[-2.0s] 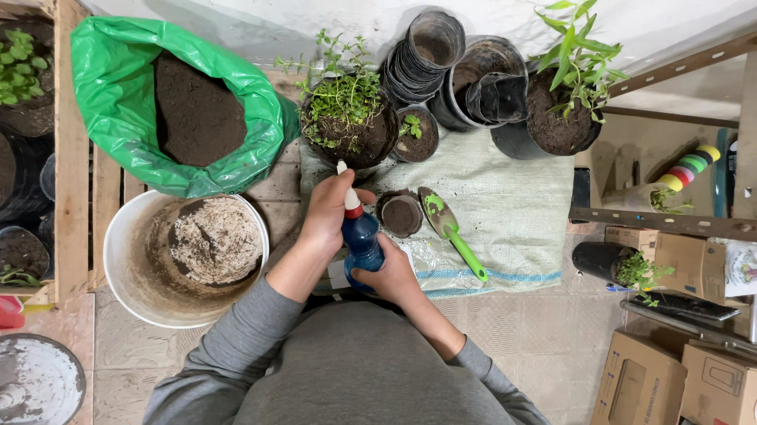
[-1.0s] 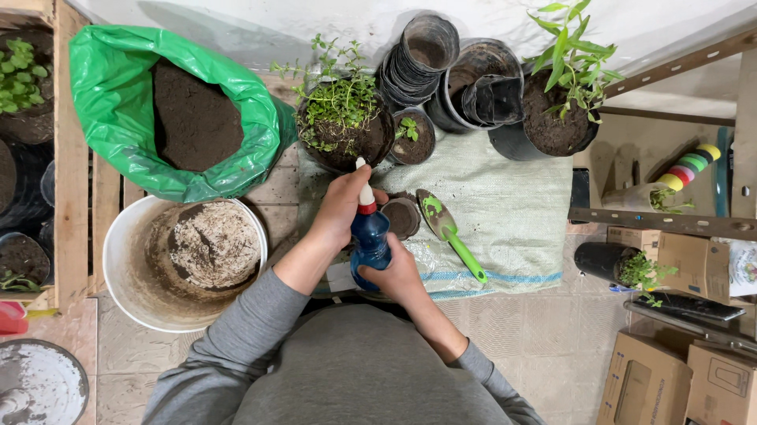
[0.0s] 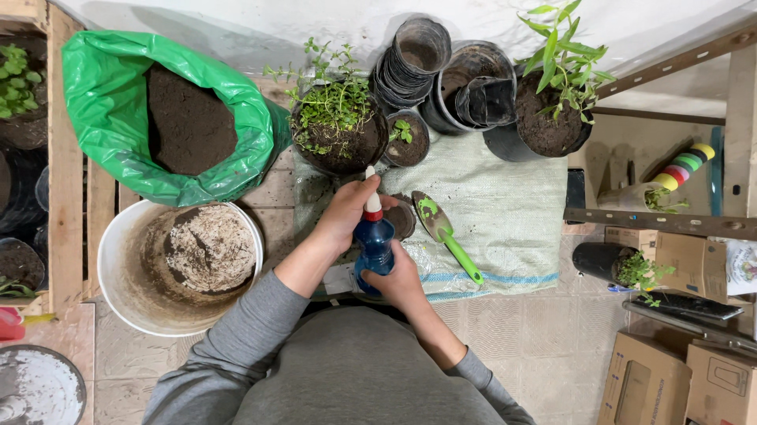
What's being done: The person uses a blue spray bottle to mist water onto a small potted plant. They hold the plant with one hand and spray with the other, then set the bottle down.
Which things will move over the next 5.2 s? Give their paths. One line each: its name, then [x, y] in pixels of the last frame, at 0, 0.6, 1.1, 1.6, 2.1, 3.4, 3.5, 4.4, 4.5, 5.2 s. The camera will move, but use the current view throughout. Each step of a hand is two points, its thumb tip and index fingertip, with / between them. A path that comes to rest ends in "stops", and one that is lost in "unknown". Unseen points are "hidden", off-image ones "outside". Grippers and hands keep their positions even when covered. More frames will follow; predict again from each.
blue spray bottle: [374, 237] [373, 238] [388, 231] [404, 233] [411, 233] [388, 242] [386, 243] [376, 237] stops
left hand: [380, 176]/[378, 192] [378, 172]/[374, 190] [353, 158]/[324, 142] [357, 140]/[303, 94] [354, 144]/[318, 104] [368, 127]/[353, 104] [353, 122]/[334, 104] [372, 206]/[370, 185] [371, 199]/[359, 184] [375, 181]/[371, 187]
right hand: [357, 275]/[375, 250] [356, 276]/[374, 249] [366, 267]/[380, 237] [383, 266]/[396, 240] [392, 268]/[406, 240] [378, 278]/[386, 250] [376, 280]/[384, 252] [361, 274]/[376, 248] stops

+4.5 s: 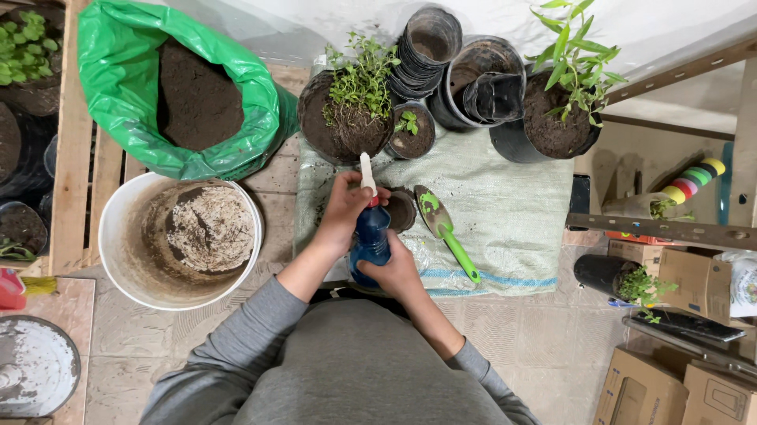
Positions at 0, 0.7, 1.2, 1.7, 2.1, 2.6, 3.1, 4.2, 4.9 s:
left hand: [368, 188]/[358, 173] [374, 171]/[370, 177] [380, 168]/[375, 178] [374, 160]/[372, 175] [371, 157]/[372, 175] [376, 159]/[379, 176] [373, 164]/[357, 164] [369, 158]/[353, 164] [380, 158]/[366, 168]

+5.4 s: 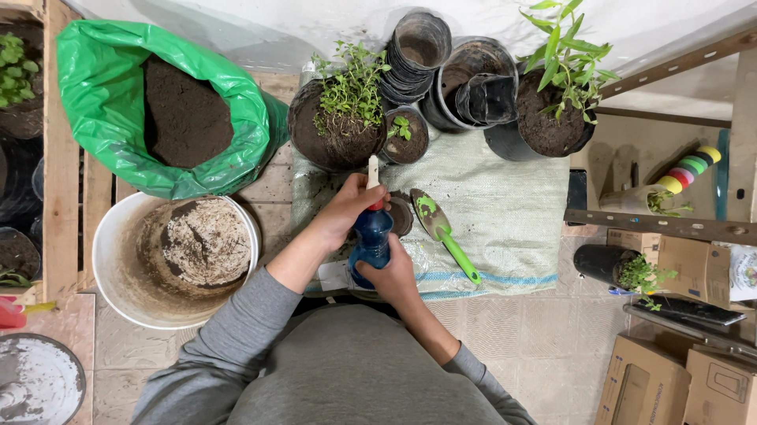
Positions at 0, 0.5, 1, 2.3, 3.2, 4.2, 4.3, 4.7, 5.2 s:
blue spray bottle: [374, 228] [369, 227] [369, 229] [370, 230] [374, 226] [365, 235] [364, 230] [360, 232] [359, 234]
left hand: [386, 184]/[378, 185] [377, 178]/[375, 184] [383, 180]/[379, 185] [383, 171]/[382, 181] [388, 166]/[385, 180] [372, 173]/[371, 185] [371, 172]/[370, 185] [367, 174]/[365, 190] [365, 175]/[363, 189]
right hand: [355, 264]/[374, 240] [353, 266]/[371, 243] [352, 266]/[369, 243] [350, 264]/[368, 243] [354, 261]/[372, 241] [344, 267]/[363, 243] [346, 268]/[365, 243] [344, 269]/[362, 242] [342, 271]/[359, 245]

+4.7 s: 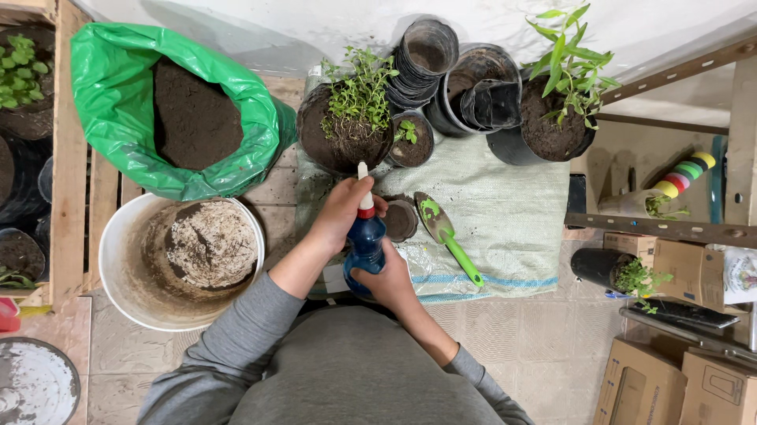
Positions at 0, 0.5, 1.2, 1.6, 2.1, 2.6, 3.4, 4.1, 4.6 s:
left hand: [373, 177]/[370, 193] [371, 178]/[369, 192] [378, 176]/[375, 187] [381, 172]/[378, 186] [381, 175]/[379, 190] [370, 176]/[371, 193] [356, 184]/[342, 191] [356, 178]/[337, 180] [354, 170]/[335, 175]

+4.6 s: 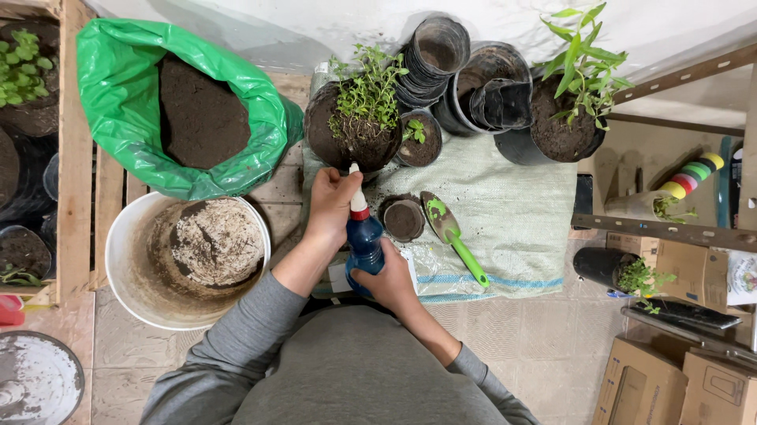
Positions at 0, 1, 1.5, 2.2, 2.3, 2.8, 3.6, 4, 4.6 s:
blue spray bottle: [363, 235] [362, 235] [367, 232] [372, 235] [374, 233] stops
left hand: [359, 170]/[340, 175] [358, 169]/[346, 176] [369, 168]/[355, 174] [377, 169]/[362, 176] [376, 168]/[364, 175] [385, 165]/[370, 172] [391, 183]/[389, 182] stops

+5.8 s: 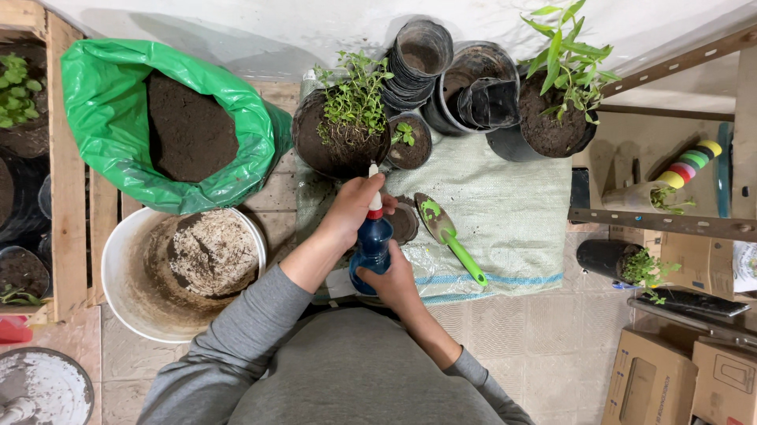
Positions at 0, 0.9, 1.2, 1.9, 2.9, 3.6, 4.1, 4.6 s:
blue spray bottle: [374, 235] [371, 243] [372, 241] [368, 237] [361, 244] [359, 244] stops
left hand: [387, 175]/[385, 190] [381, 176]/[382, 192] [382, 177]/[381, 192] [377, 176]/[377, 192] [357, 178]/[362, 200] [359, 183]/[361, 198] stops
right hand: [354, 271]/[372, 249] [350, 274]/[369, 252] [352, 273]/[373, 251] [353, 269]/[374, 246] [343, 276]/[362, 247] [343, 277]/[360, 250] stops

